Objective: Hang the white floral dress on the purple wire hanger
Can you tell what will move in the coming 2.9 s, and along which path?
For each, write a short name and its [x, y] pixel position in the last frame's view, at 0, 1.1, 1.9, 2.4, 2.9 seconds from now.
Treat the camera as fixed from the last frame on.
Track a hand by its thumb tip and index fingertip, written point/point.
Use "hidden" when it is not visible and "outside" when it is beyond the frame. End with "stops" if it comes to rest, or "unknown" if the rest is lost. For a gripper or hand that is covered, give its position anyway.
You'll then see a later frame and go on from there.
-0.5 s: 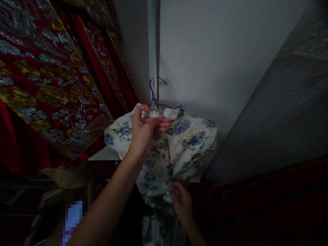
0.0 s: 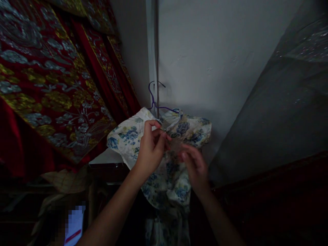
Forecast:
white floral dress: [165, 167] [165, 187] [154, 202] [174, 217] [171, 219]
left hand: [168, 133]/[161, 129] [135, 125]/[131, 122] [171, 224]/[181, 203] [151, 183]/[162, 177] [159, 186]/[156, 181]
right hand: [182, 154]/[182, 147] [200, 175]/[196, 175] unknown

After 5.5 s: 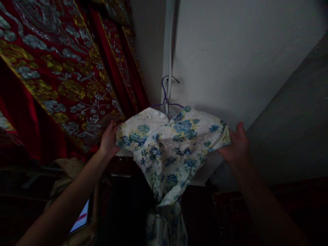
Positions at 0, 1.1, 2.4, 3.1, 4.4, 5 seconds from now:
white floral dress: [169, 159] [165, 158] [163, 179] [173, 166] [168, 228] [174, 186]
purple wire hanger: [167, 109] [191, 112] [174, 112] [174, 112] [174, 112] [165, 116]
left hand: [119, 118]/[134, 124] [139, 141]/[152, 145] [161, 194]/[158, 179] [174, 185]/[179, 186] [174, 188]/[177, 193] [148, 174]/[147, 176]
right hand: [224, 117]/[206, 120] [200, 140]/[213, 119] [163, 195]/[167, 204] [186, 134]/[185, 140] [186, 175]/[167, 179] [188, 139]/[190, 134]

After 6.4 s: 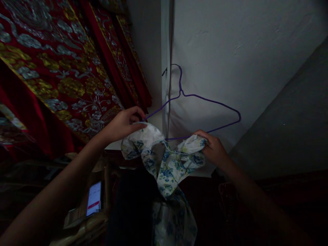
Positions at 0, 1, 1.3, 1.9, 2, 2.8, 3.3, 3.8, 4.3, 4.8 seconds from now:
white floral dress: [169, 174] [182, 162] [182, 157] [167, 159] [169, 158] [201, 148] [122, 205] [129, 204] [132, 206] [139, 208]
purple wire hanger: [184, 113] [179, 105] [180, 102] [173, 101] [175, 102] [201, 79] [127, 148] [124, 149] [132, 156] [149, 159]
left hand: [148, 126]/[145, 120] [149, 116]/[143, 129] [144, 104]/[141, 119] [135, 103]/[133, 110] [135, 110]/[131, 114] [145, 119]/[141, 106] [124, 110]/[147, 129] [114, 116]/[130, 121] [138, 121]/[152, 135] [158, 124]/[178, 148]
right hand: [197, 145]/[190, 141] [219, 119]/[215, 113] [229, 109]/[226, 114] unknown

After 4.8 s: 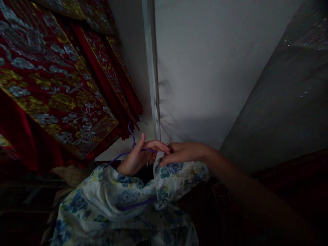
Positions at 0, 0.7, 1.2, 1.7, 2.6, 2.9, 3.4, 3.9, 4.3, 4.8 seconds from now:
white floral dress: [131, 215] [143, 194] [148, 158] [158, 164] [144, 168] [146, 173] [143, 175] [161, 172] [152, 167] [158, 164]
purple wire hanger: [136, 164] [130, 145] [133, 104] [151, 114] [148, 119] stops
left hand: [146, 132]/[165, 153] [133, 130]/[140, 131] [106, 152]/[118, 148] [138, 169]/[135, 163] [152, 199]/[150, 182] [152, 200]/[152, 183] [137, 194]/[130, 185] [155, 205]/[157, 198] [165, 205]/[170, 210] [165, 204]/[169, 207]
right hand: [161, 166]/[158, 166] [177, 129]/[177, 134] [174, 98]/[166, 106] [196, 114]/[192, 117] [161, 179]/[159, 185] [164, 187]/[164, 194] [167, 189]/[172, 209] [149, 202]/[155, 221] [168, 152]/[169, 163] [173, 126]/[170, 138]

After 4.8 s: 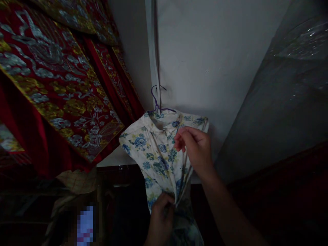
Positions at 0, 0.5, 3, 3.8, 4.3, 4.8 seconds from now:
white floral dress: [165, 165] [162, 165] [172, 186] [182, 217] [185, 199] [187, 187]
left hand: [172, 207]/[176, 210] [176, 199]/[185, 200] outside/[214, 235] [175, 180]/[177, 177] [158, 166]/[159, 163] [142, 172]/[140, 177]
right hand: [180, 128]/[178, 139] [165, 138]/[169, 141] unknown

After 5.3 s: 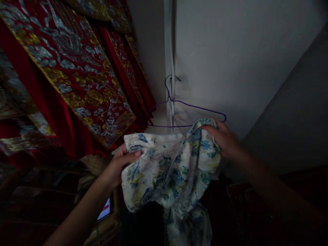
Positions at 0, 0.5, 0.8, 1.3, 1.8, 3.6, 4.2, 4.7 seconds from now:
white floral dress: [174, 179] [165, 177] [169, 174] [164, 172] [169, 167] [181, 154] [190, 150] [146, 187]
purple wire hanger: [174, 113] [174, 113] [174, 113] [174, 113] [174, 113] [173, 103] [156, 103] [138, 145]
left hand: [142, 152]/[143, 146] [129, 140]/[131, 140] [127, 132]/[130, 131] [125, 125]/[124, 128] [149, 118]/[145, 121] unknown
right hand: [200, 126]/[201, 122] [179, 125]/[184, 133] [181, 128]/[189, 134] [180, 131]/[182, 136] [183, 134]/[187, 140] [224, 117]/[205, 125] [216, 87]/[192, 84] [185, 150]/[171, 126]

